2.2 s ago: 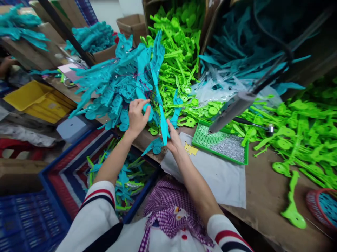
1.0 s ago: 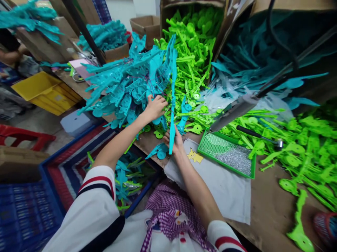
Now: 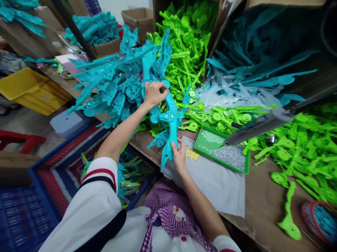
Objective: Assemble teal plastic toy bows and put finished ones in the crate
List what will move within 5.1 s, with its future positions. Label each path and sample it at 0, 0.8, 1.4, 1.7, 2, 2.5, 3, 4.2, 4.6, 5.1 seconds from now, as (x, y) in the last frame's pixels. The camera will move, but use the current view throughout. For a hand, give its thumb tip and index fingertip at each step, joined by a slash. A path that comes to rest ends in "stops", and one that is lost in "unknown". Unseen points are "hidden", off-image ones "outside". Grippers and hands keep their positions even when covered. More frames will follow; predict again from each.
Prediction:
teal plastic bow body: (172, 118) (171, 122) (178, 117) (174, 120) (180, 124) (193, 142) (190, 145) (214, 163) (201, 196) (203, 193)
teal plastic bow body: (147, 72) (147, 72) (147, 72) (153, 70) (153, 75) (156, 84) (157, 92) (153, 97) (159, 108) (159, 108)
left hand: (166, 91)/(168, 92) (182, 112)/(183, 113) (178, 85)/(178, 84) (171, 81)/(167, 81) (165, 87)/(162, 82) (166, 107)/(169, 94) (163, 123)/(150, 111) (149, 119)/(150, 121) (151, 128)/(152, 132) (161, 165)/(154, 159)
right hand: (171, 141)/(174, 139) (164, 140)/(171, 137) (174, 148)/(178, 145) (172, 155)/(176, 152) (180, 158)/(185, 155) (193, 177)/(198, 173) (199, 178)/(202, 173) (231, 209)/(236, 205) (242, 206)/(237, 206) (234, 199)/(234, 196)

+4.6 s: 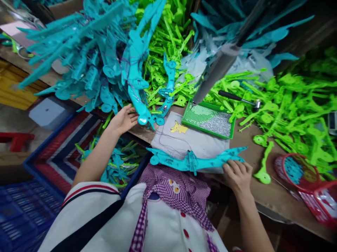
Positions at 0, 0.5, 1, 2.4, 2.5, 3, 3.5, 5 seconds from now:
teal plastic bow body: (191, 163) (191, 160) (208, 159) (238, 122) (237, 122) (235, 123) stops
left hand: (133, 104)/(136, 109) (150, 141)/(143, 137) (166, 158)/(160, 155) (211, 145)/(215, 135) stops
right hand: (225, 165)/(221, 166) (219, 161)/(219, 159) (249, 156)/(248, 153) (304, 164)/(296, 161) (302, 164)/(297, 161) (268, 149)/(266, 145) (309, 151)/(310, 152) unknown

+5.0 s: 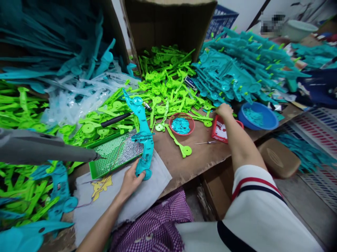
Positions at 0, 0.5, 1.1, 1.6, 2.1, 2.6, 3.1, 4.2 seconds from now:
teal plastic bow body: (145, 137) (146, 136) (147, 134) (145, 136) (142, 140) (147, 123) (144, 128) (146, 129)
left hand: (144, 170)/(142, 157) (144, 170)/(142, 158) (144, 172)/(144, 158) (143, 172)/(144, 158) (142, 179)/(140, 165) (156, 158)/(152, 146) (154, 160)/(150, 148) (156, 162)/(150, 149)

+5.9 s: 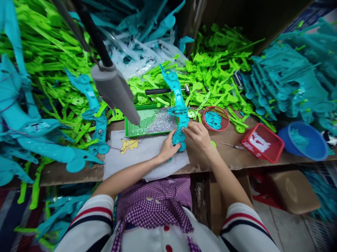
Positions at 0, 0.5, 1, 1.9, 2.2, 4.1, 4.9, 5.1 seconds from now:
teal plastic bow body: (181, 111) (183, 111) (184, 140) (162, 156) (159, 161) (182, 162) (167, 146) (167, 146)
thin purple string: hidden hidden hidden (182, 159) (170, 148) (135, 192) (127, 178) (124, 174)
left hand: (180, 144)/(178, 130) (179, 145)/(179, 130) (152, 166)/(164, 152) (128, 174)/(141, 162) (148, 168)/(146, 140) (125, 194)/(128, 197) (161, 203)/(161, 199) (136, 188)/(140, 185)
right hand: (185, 131)/(182, 130) (190, 140)/(186, 129) (178, 137)/(179, 122) (240, 139)/(234, 146) (204, 145)/(194, 141) (187, 157)/(185, 158) (118, 163)/(105, 160) (119, 168)/(108, 164)

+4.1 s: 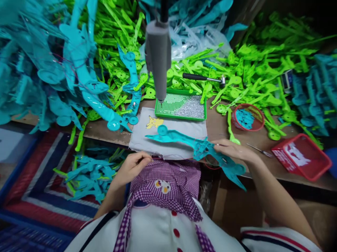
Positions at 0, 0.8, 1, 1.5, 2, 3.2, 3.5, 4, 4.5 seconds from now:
teal plastic bow body: (202, 148) (191, 130) (191, 130) (191, 130) (191, 130) (191, 130) (191, 130) (191, 130) (194, 136)
thin purple string: (158, 157) (158, 141) (157, 135) (163, 148) (181, 122) (165, 125) (139, 123) (154, 135) (163, 134)
left hand: (150, 156)/(151, 160) (176, 176)/(176, 174) (158, 156)/(162, 155) (149, 137)/(150, 137) (133, 111)/(137, 106) (149, 127)/(149, 125) (143, 125)/(140, 125) (144, 131)/(142, 132) (156, 134)/(156, 134)
right hand: (210, 144)/(206, 146) (147, 131)/(138, 125) (155, 128)/(146, 124) (170, 157)/(166, 153) (230, 134)/(231, 135) (187, 130)/(183, 127) (137, 116)/(132, 110) (161, 137)/(161, 140) (170, 134)/(170, 134)

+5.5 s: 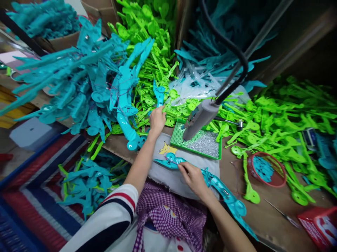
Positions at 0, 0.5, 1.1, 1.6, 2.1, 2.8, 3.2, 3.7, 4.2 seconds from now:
teal plastic bow body: (207, 176) (207, 176) (203, 177) (201, 177) (197, 176) stops
green plastic bow arm: hidden (165, 120) (173, 172) (166, 152) (163, 152) (163, 150) (161, 150) (163, 153) (166, 154)
thin purple string: (174, 164) (173, 171) (173, 166) (170, 156) (172, 151) (168, 151) (165, 152) (167, 156) (171, 158)
left hand: (166, 112)/(167, 106) (162, 133)/(161, 126) (152, 169)/(164, 167) (165, 163)/(165, 156) (161, 158)/(162, 150) (163, 157)/(162, 147) (160, 158)/(161, 150) (165, 161)/(164, 155) (166, 162)/(166, 160)
right hand: (178, 165)/(177, 168) (180, 174)/(177, 176) (187, 170)/(185, 170) (177, 155)/(176, 157) (179, 154)/(178, 155) (169, 164)/(168, 157) (165, 162)/(165, 156) (171, 164)/(168, 159) (173, 164)/(170, 160)

